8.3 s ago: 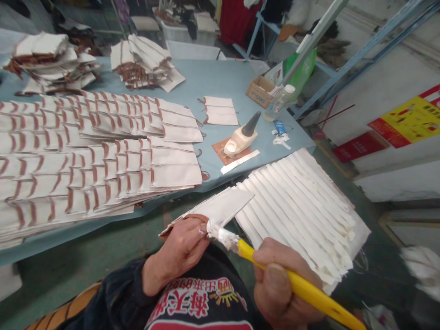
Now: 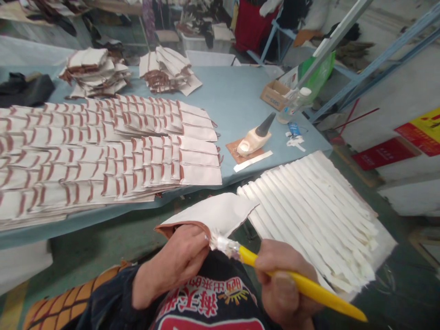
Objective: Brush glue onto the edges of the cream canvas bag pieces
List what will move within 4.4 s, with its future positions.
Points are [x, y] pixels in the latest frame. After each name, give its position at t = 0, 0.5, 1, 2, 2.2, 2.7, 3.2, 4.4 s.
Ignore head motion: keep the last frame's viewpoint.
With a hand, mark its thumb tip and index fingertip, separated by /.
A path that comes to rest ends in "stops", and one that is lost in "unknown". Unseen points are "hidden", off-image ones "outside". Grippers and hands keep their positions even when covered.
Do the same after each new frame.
yellow-handled glue brush: hidden [259, 288] [260, 290] [263, 297] [262, 285] [286, 239] hidden [284, 231]
bunch of cream canvas bag pieces with brown trim: [210, 216] [217, 216] [220, 211] [210, 216] [212, 218] [230, 235] [228, 237] [230, 233]
left hand: [203, 241]/[206, 259] [204, 239]/[207, 257] [205, 237]/[207, 256] [205, 241]/[207, 258] [205, 241]/[208, 257] [225, 233]/[219, 240] [229, 234]/[220, 242] [222, 226]/[211, 230]

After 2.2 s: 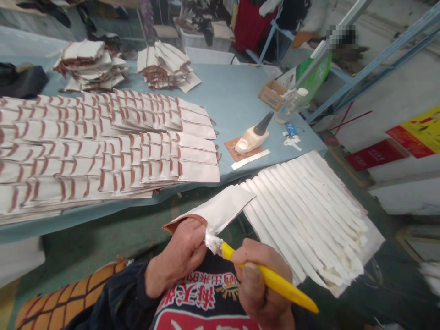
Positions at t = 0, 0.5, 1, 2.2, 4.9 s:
yellow-handled glue brush: [260, 270] [282, 229] hidden [281, 222] [318, 231]
bunch of cream canvas bag pieces with brown trim: [211, 212] [228, 227] [226, 229] [229, 225] [235, 227]
left hand: [204, 235]/[207, 249] [224, 226]/[218, 233] [228, 227]/[219, 234] [221, 218]/[210, 223] [233, 213]/[230, 224]
right hand: [244, 263]/[230, 263] [282, 221]/[264, 226] unknown

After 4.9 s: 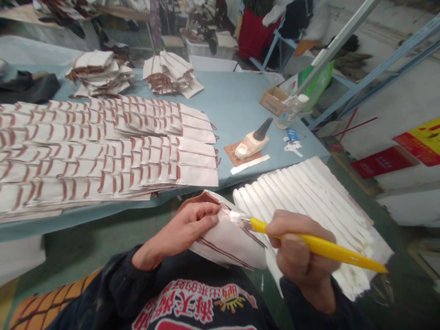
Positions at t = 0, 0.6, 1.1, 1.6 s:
yellow-handled glue brush: [302, 241] [269, 212] [256, 194] [266, 186]
bunch of cream canvas bag pieces with brown trim: [225, 234] [228, 234] [223, 220] [227, 218]
left hand: [223, 219]/[221, 230] [225, 212]/[227, 220] [225, 207]/[219, 214] [219, 223]/[221, 227]
right hand: [267, 222]/[256, 228] [257, 204]/[246, 207] [253, 194]/[245, 189] [267, 180]/[255, 184]

